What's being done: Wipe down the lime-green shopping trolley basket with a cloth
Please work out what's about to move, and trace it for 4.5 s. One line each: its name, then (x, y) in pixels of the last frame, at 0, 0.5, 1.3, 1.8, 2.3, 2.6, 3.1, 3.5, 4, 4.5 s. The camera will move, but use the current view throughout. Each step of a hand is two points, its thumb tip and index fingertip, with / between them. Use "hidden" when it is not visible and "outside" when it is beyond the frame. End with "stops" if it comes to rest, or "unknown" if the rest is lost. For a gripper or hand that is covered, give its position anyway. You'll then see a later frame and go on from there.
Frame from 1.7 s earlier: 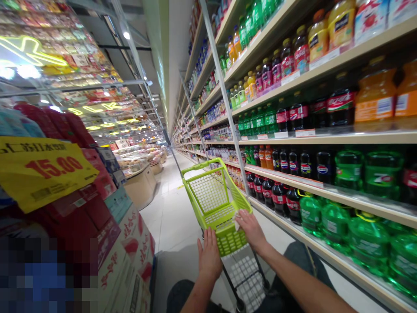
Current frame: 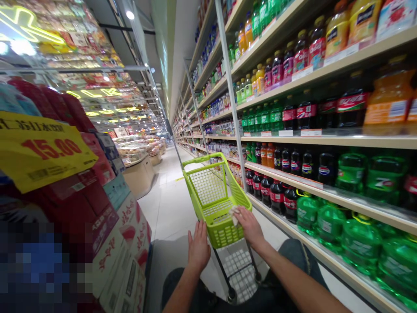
small white cloth: (234, 215) (243, 208) (243, 205) (242, 210) (236, 211) (241, 207) (245, 204) (239, 209) (243, 206) (234, 211)
left hand: (202, 247)/(204, 223) (210, 243)/(213, 220) (210, 248)/(215, 223) (211, 248)/(214, 223) (211, 249)/(215, 224) (211, 250)/(215, 223) (211, 251)/(215, 224) (213, 250)/(215, 223) (216, 250)/(216, 222) (216, 251)/(217, 223)
right hand: (235, 221)/(228, 216) (245, 217)/(237, 210) (245, 214)/(237, 209) (250, 218)/(239, 211) (239, 217)/(232, 210) (248, 211)/(239, 206) (247, 213)/(238, 207) (241, 216)/(234, 211) (244, 216)/(236, 211) (240, 220)/(231, 213)

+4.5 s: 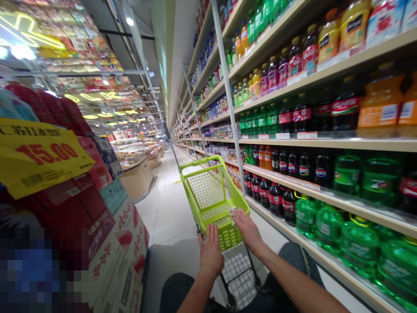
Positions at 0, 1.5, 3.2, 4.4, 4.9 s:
lime-green shopping trolley: (215, 205) (215, 205) (211, 216) (217, 217) (214, 217)
small white cloth: (233, 215) (241, 211) (260, 204) (175, 212) (212, 207)
left hand: (215, 256)/(215, 227) (219, 241)/(218, 228) (210, 232)/(209, 208) (167, 226)/(165, 205) (189, 225)/(191, 204)
right hand: (238, 224)/(229, 217) (249, 219)/(238, 210) (261, 210)/(251, 202) (185, 212)/(178, 206) (218, 209)/(211, 204)

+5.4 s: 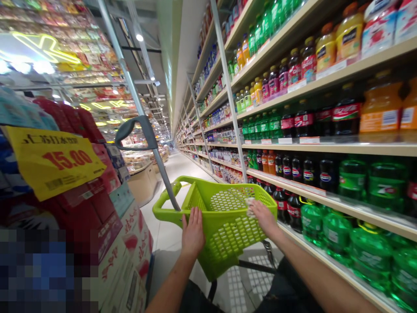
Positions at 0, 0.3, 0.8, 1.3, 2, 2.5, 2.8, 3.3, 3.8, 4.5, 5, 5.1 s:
small white cloth: (250, 207) (239, 209) (237, 208) (217, 213) (215, 214) (136, 152) (169, 214) (185, 231) (190, 236) (214, 241) (228, 231) (227, 214)
left hand: (200, 232)/(200, 211) (202, 232)/(201, 210) (203, 232)/(202, 210) (200, 231)/(199, 211) (172, 230)/(171, 210) (164, 233)/(165, 210) (165, 235)/(167, 211) (165, 235)/(167, 210) (166, 234)/(168, 211) (189, 232)/(194, 212) unknown
right hand: (257, 212)/(249, 207) (250, 214)/(241, 207) (252, 214)/(241, 207) (229, 218)/(219, 211) (217, 215)/(209, 208) (153, 161)/(139, 155) (174, 216)/(164, 214) (196, 238)/(186, 236) (198, 245)/(190, 240) (219, 242)/(211, 237) (237, 237)/(227, 230) (239, 228)/(228, 219)

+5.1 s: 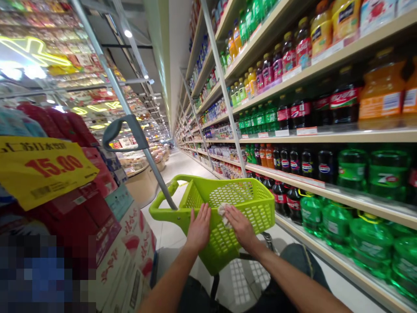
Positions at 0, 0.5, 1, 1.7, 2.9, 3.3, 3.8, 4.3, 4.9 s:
small white cloth: (223, 212) (240, 209) (250, 207) (267, 211) (252, 228) (240, 230) (230, 232) (209, 227) (177, 219)
left hand: (206, 228)/(211, 208) (221, 227)/(225, 208) (236, 224)/(239, 207) (248, 221)/(252, 206) (222, 230)/(226, 211) (213, 230)/(217, 210) (205, 233)/(209, 213) (189, 240)/(193, 219) (166, 245)/(170, 220)
right hand: (235, 226)/(225, 217) (252, 223)/(240, 214) (261, 220)/(250, 213) (278, 218)/(267, 209) (262, 229)/(248, 222) (249, 230)/(236, 224) (238, 232)/(225, 227) (218, 229)/(207, 224) (188, 229)/(178, 224)

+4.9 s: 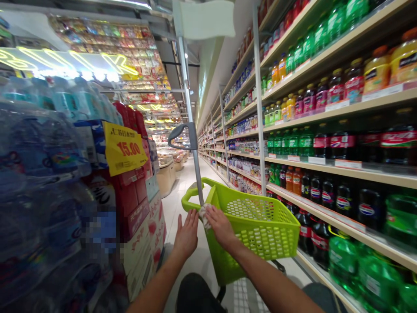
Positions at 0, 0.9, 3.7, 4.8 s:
small white cloth: (204, 215) (194, 159) hidden (263, 217)
left hand: (192, 235)/(198, 214) (188, 228)/(191, 205) (226, 229)/(233, 215) (236, 242)/(244, 225)
right hand: (212, 226)/(204, 219) (201, 168)/(193, 163) unknown

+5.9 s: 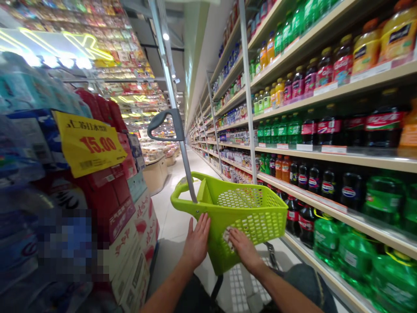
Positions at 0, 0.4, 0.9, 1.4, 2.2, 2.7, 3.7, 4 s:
lime-green shopping trolley: (229, 217) (229, 217) (229, 217) (229, 217) (229, 213) (229, 214) (227, 208) (227, 208)
small white cloth: (227, 236) (214, 218) (201, 236) (221, 241) (246, 230) (262, 237) (286, 208) (288, 227)
left hand: (204, 237)/(210, 218) (192, 240)/(198, 218) (179, 239)/(185, 215) (195, 236)/(201, 216) (231, 227)/(237, 210) (243, 226)/(250, 210) (268, 226)/(273, 211) (266, 226)/(272, 211)
right hand: (235, 235)/(225, 229) (220, 226)/(211, 220) (206, 237)/(199, 233) (226, 238)/(217, 233) (254, 232)/(245, 226) (269, 236)/(258, 226) (296, 219)/(287, 208) (296, 229)/(286, 220)

